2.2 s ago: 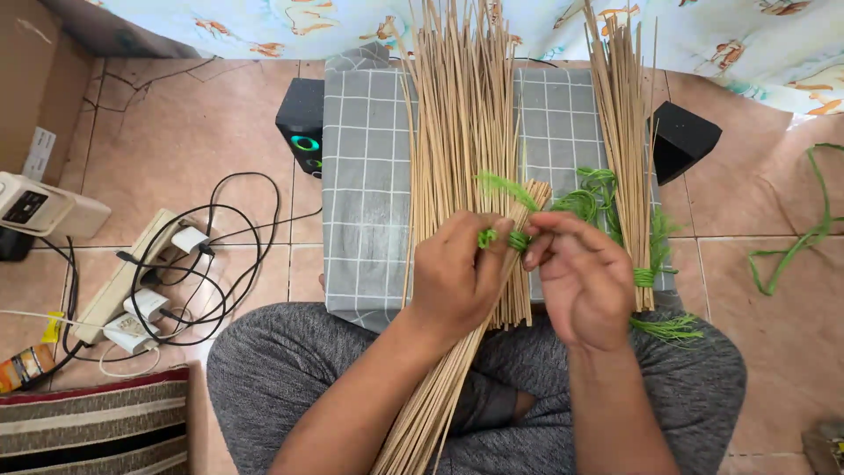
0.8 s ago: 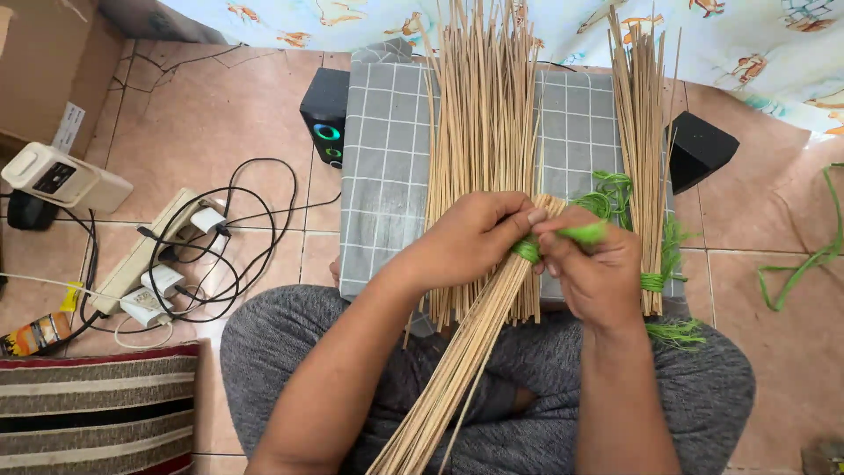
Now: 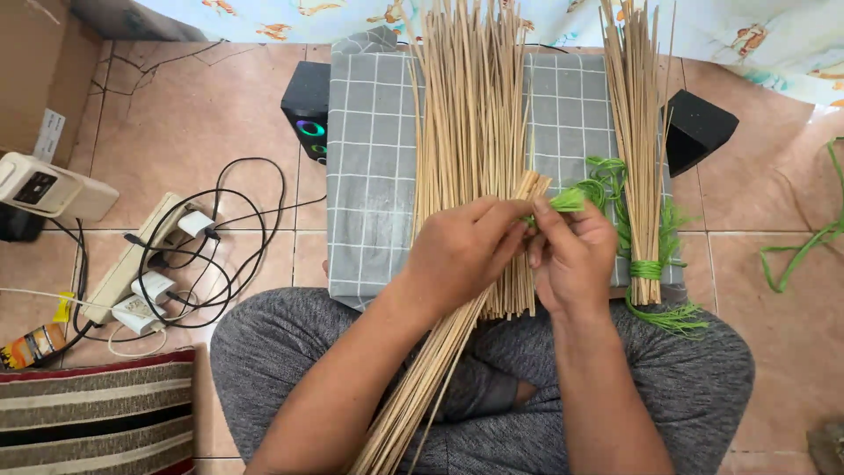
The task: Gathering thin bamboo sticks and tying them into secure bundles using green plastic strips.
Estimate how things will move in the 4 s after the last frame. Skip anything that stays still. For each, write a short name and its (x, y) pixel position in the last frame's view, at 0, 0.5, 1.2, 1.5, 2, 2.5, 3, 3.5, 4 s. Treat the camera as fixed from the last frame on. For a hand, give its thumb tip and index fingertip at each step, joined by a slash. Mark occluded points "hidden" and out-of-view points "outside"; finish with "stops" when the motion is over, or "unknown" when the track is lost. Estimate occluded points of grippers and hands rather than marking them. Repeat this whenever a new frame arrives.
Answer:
tied bamboo stick bundle: (439, 346) (440, 343) (444, 343) (444, 342) (435, 337) (505, 342) (712, 159) (705, 108) (655, 140)
green plastic strip: (547, 211) (525, 215) (517, 215) (512, 221) (496, 227) (719, 229) (758, 350) hidden hidden
left hand: (520, 216)/(526, 207) (503, 223)/(518, 218) (513, 221)/(520, 226) (511, 218)/(515, 220) (470, 194)/(471, 154) (406, 171)/(416, 147) (415, 168)/(424, 150) (426, 165)/(431, 152) (431, 166)/(436, 155)
right hand: (542, 201)/(545, 208) (531, 224)/(579, 170) (526, 224)/(528, 216) (537, 226)/(532, 248) (534, 244)/(525, 235) (671, 267)/(670, 232) (726, 330)/(774, 288) (677, 222)/(705, 211) (622, 207)/(680, 185)

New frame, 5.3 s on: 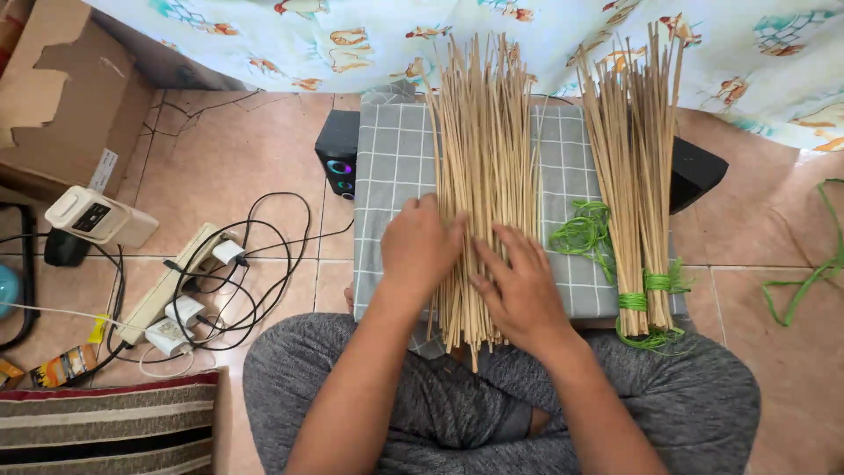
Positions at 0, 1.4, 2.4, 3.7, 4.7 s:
bunch of bamboo sticks: (455, 185) (454, 172) (446, 234) (441, 155) (432, 159)
left hand: (457, 220)/(434, 205) (453, 217)/(426, 175) (488, 254)/(479, 230) (463, 175)/(452, 181) (477, 190)/(474, 168)
right hand: (476, 273)/(477, 239) (485, 275)/(489, 240) (486, 268)/(477, 246) (514, 276)/(516, 241) (498, 266)/(492, 256)

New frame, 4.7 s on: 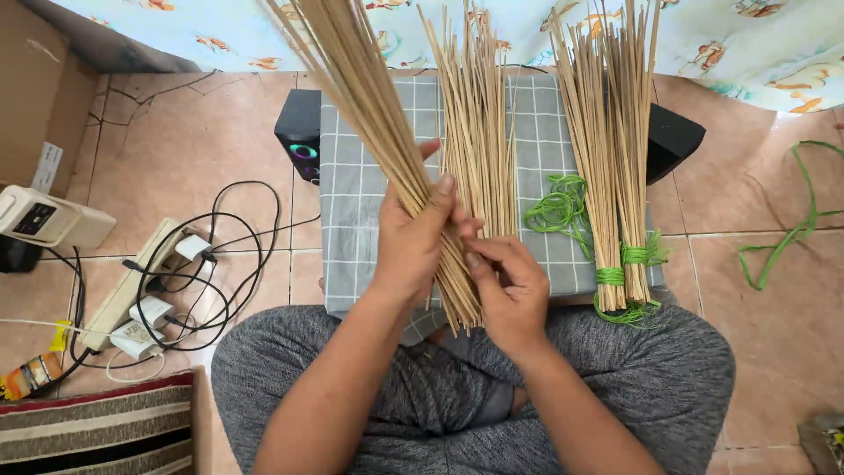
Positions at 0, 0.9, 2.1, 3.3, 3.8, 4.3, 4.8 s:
bunch of bamboo sticks: (393, 145) (265, 137) (349, 124) (358, 147) (346, 152) (325, 135) (369, 131)
left hand: (442, 177)/(439, 153) (391, 154)/(388, 147) (401, 168)/(409, 145) (436, 181)/(440, 163) (438, 188)/(448, 164) (414, 168)/(425, 152) (436, 169)/(443, 144)
right hand: (471, 255)/(464, 245) (539, 251)/(550, 242) (542, 257)/(547, 242) (480, 265)/(470, 245) (523, 246)/(495, 228) (530, 284)/(542, 249) (489, 269)/(513, 218)

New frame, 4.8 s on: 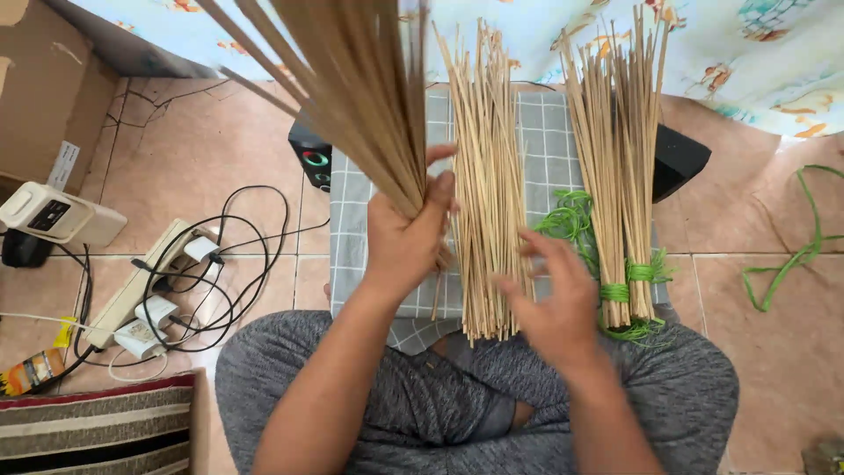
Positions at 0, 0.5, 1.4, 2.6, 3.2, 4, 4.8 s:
bunch of bamboo sticks: (382, 139) (410, 156) (408, 157) (339, 266) (386, 268) (390, 251) (364, 209)
green plastic strip: hidden hidden hidden (561, 191) (534, 207) (509, 247) (464, 220)
left hand: (447, 177)/(454, 154) (491, 212)/(485, 189) (480, 213)/(390, 159) (443, 232)/(448, 243) (486, 272)/(483, 224) (461, 238)/(448, 227) (419, 179)/(403, 179)
right hand: (494, 277)/(519, 227) (449, 293)/(457, 254) (487, 304)/(490, 271) (545, 233)/(553, 226) (520, 236)/(529, 224) (564, 229)/(577, 201) (498, 239)/(497, 245)

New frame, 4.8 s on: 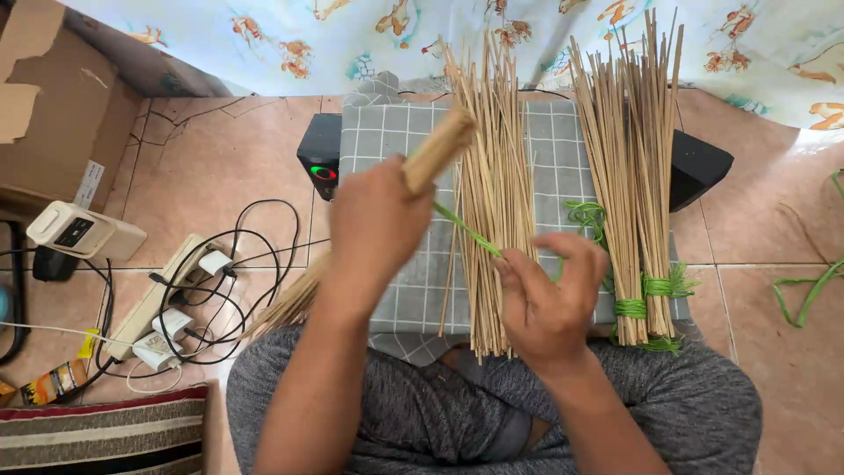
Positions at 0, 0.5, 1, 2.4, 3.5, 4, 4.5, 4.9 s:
bunch of bamboo sticks: (369, 222) (375, 258) (353, 251) (343, 224) (380, 208) (402, 234) (379, 199) (382, 255)
green plastic strip: (468, 231) (521, 205) (471, 195) (499, 260) (496, 242) (541, 204) (478, 221) (535, 188)
left hand: (422, 191)/(408, 191) (476, 265)/(464, 248) (457, 236)/(451, 235) (477, 223)/(439, 222) (474, 179)/(450, 192) (488, 220)/(469, 221) (471, 179)/(445, 186) (516, 255)/(483, 253)
right hand: (503, 250)/(503, 257) (536, 229)/(530, 223) (495, 255)/(479, 260) (477, 234)/(466, 239) (491, 249)/(517, 221) (476, 251)/(482, 214) (493, 240)/(474, 236) (536, 211)/(527, 217)

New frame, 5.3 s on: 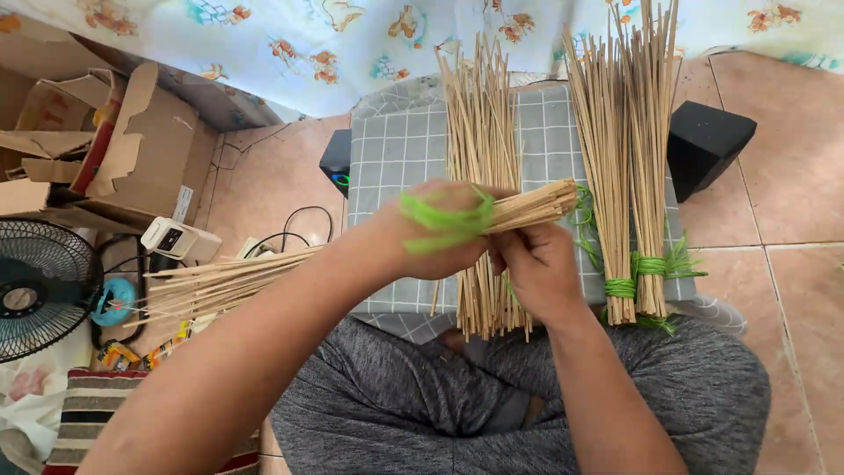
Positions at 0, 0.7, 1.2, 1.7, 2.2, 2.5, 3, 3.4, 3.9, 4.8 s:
bunch of bamboo sticks: (363, 251) (288, 204) (294, 246) (342, 246) (360, 254) (367, 256) (378, 267) (248, 197) (288, 217) (279, 227)
green plastic strip: (451, 219) (515, 276) (442, 280) (459, 274) (440, 290) (526, 220) (458, 199) (461, 189) (531, 310) (545, 298)
left hand: (481, 236)/(485, 234) (452, 249)/(449, 257) (429, 219)/(412, 223) (424, 236)/(409, 249) (451, 247)/(434, 255) (452, 253)/(445, 252) (483, 272)/(478, 252) (451, 214)/(440, 214) (467, 332)/(462, 328) (476, 291)/(464, 304)
right hand: (499, 224)/(484, 247) (518, 240)/(513, 236) (456, 278)/(450, 289) (522, 219)/(512, 233) (473, 254)/(462, 243) (528, 206)/(527, 210) (495, 242)/(487, 223) (504, 264)/(503, 263) (527, 260)/(512, 261) (528, 267)/(517, 260)

